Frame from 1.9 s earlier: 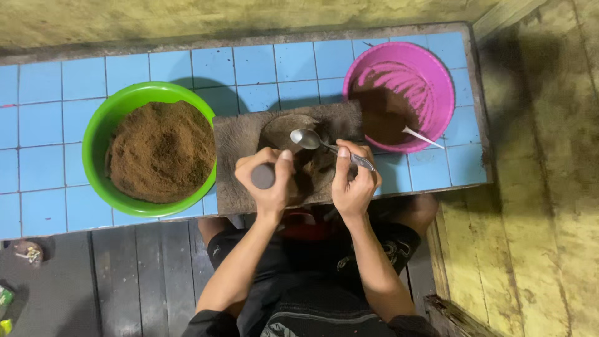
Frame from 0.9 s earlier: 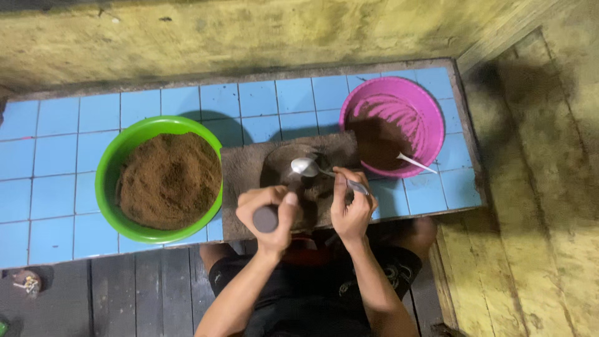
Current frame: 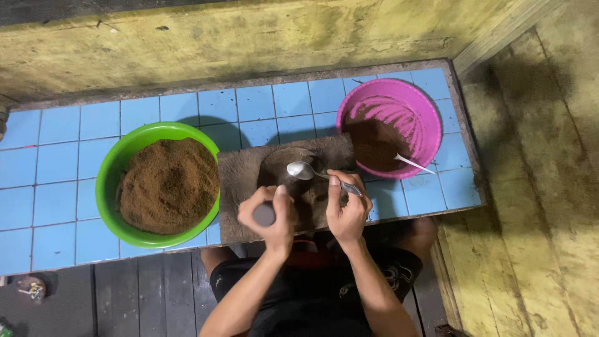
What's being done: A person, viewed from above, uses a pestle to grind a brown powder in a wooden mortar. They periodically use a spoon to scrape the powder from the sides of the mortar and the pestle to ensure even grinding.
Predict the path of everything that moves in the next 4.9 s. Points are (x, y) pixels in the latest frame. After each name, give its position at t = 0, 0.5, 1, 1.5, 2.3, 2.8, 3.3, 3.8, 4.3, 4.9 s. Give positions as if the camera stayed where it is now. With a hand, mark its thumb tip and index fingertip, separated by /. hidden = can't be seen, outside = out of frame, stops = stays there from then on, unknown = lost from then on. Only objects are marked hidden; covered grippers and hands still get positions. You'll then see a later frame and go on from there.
dark wooden pestle: (280, 200) (272, 205) (281, 203) (269, 208) (269, 209) (278, 204) (284, 204) (270, 214) (280, 205) (287, 205)
left hand: (283, 184)/(287, 213) (281, 190)/(274, 218) (290, 192)/(286, 219) (278, 199)/(275, 227) (273, 201)/(274, 225) (283, 193)/(280, 217) (292, 192)/(292, 215) (275, 205)/(279, 228) (282, 195)/(282, 219) (298, 196)/(294, 220)
right hand: (335, 177)/(328, 173) (335, 178)/(326, 175) (335, 178)/(328, 174) (334, 177)/(327, 174) (335, 179)/(330, 175) (339, 179)/(332, 174) (346, 178)/(343, 171) stops

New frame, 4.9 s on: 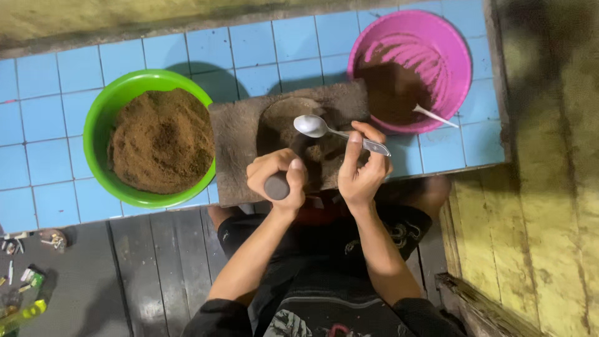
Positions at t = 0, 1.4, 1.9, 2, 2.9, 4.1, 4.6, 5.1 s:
dark wooden pestle: (288, 166) (282, 165) (270, 162) (274, 164) (271, 163) (270, 170) (284, 167) (269, 182)
left hand: (300, 156)/(296, 182) (293, 154)/(291, 174) (284, 144)/(272, 173) (285, 153)/(280, 180) (275, 150)/(270, 176) (271, 162)/(269, 185) (286, 161)/(284, 187) (270, 184)/(274, 209)

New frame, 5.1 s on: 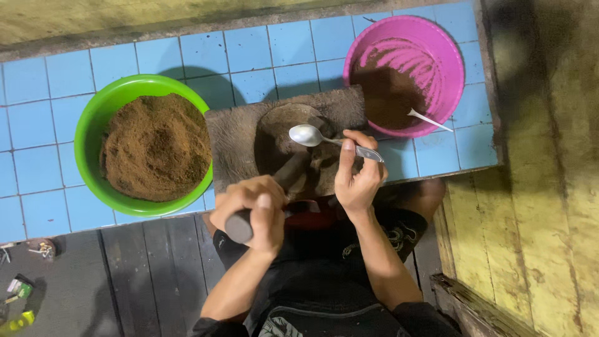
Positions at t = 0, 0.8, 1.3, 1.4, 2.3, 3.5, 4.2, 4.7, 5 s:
dark wooden pestle: (271, 191) (267, 181) (270, 176) (268, 175) (262, 187) (288, 159) (282, 156) (272, 167) (275, 160)
left hand: (272, 193)/(275, 218) (275, 178)/(270, 202) (265, 161)/(268, 185) (257, 159)/(264, 184) (247, 176)/(259, 201) (296, 141)/(291, 168) (287, 138)/(283, 164) (273, 158)/(274, 179) (279, 139)/(278, 167)
right hand: (351, 140)/(346, 133) (351, 139)/(346, 132) (351, 144)/(346, 136) (351, 143)/(344, 136) (354, 143)/(349, 136) (360, 136)/(355, 128) (364, 137)/(361, 128) (361, 141)/(356, 131) (358, 138)/(353, 131)

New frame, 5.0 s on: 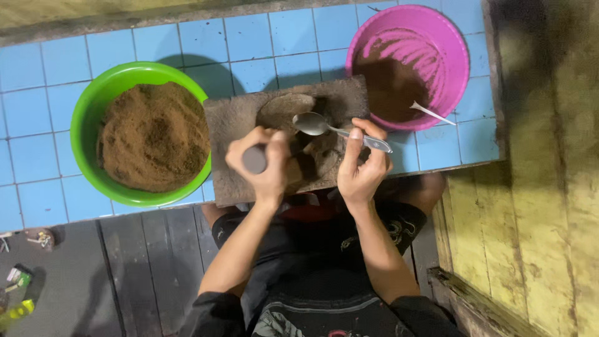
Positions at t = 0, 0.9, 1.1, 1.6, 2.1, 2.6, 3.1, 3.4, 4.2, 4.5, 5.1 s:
dark wooden pestle: (274, 152) (278, 158) (274, 162) (273, 153) (269, 165) (285, 164) (265, 166) (254, 160) (273, 164) (274, 169) (289, 166)
left hand: (278, 130)/(277, 159) (287, 148)/(282, 170) (282, 149)/(277, 174) (275, 137)/(277, 164) (274, 151)/(268, 179) (298, 152)/(288, 178) (275, 157)/(266, 185) (250, 143)/(247, 171) (283, 149)/(283, 177) (288, 149)/(279, 186) (307, 155)/(295, 184)

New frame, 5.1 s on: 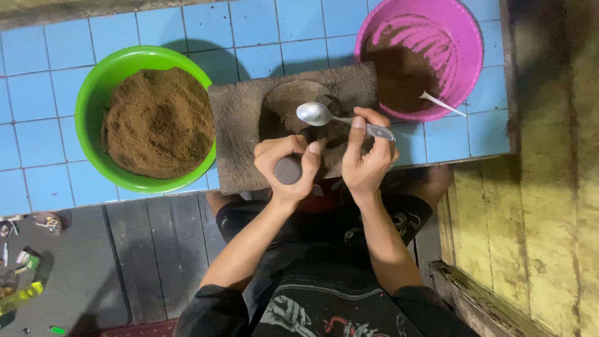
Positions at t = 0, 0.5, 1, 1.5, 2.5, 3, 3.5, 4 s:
dark wooden pestle: (297, 152) (298, 147) (291, 142) (293, 143) (270, 155) (281, 156) (263, 156) (271, 148)
left hand: (315, 140)/(302, 170) (319, 131)/(308, 163) (306, 121)/(293, 151) (306, 131)/(292, 161) (274, 138)/(270, 167) (290, 145)/(285, 174) (259, 137)/(255, 170) (272, 128)/(266, 158)
right hand: (363, 118)/(357, 111) (373, 120)/(374, 108) (368, 121)/(365, 111) stops

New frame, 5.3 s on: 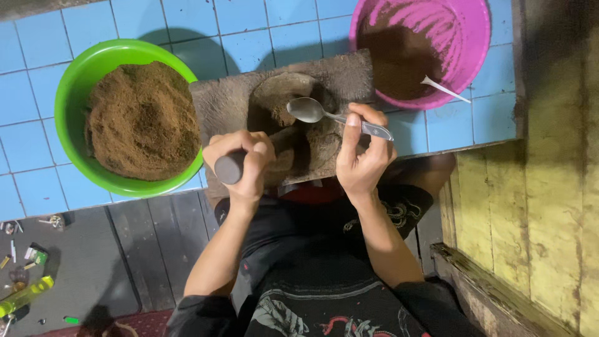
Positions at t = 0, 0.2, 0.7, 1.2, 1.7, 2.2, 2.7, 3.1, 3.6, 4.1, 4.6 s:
dark wooden pestle: (262, 151) (259, 156) (276, 156) (251, 163) (278, 147) (265, 145) (269, 137) (284, 134) (268, 165) (284, 164) (272, 152)
metal spoon: (338, 119) (339, 122) (338, 119) (345, 121) (350, 123) stops
left hand: (269, 141)/(258, 169) (260, 147)/(255, 172) (285, 144)/(283, 176) (240, 149)/(250, 180) (286, 134)/(278, 163) (264, 114)/(266, 146) (274, 113)/(274, 143) (290, 113)/(284, 142) (265, 159)/(272, 184) (288, 160)/(285, 184) (272, 138)/(273, 166)
right hand: (355, 115)/(353, 105) (357, 119)/(354, 109) (357, 117)/(354, 107) (371, 123)/(369, 106) (373, 125)/(373, 110) (376, 124)/(377, 111) (378, 129)/(378, 114) (379, 123)/(381, 110) (383, 129)/(386, 114) (380, 130)/(381, 117) (376, 125)/(377, 113)

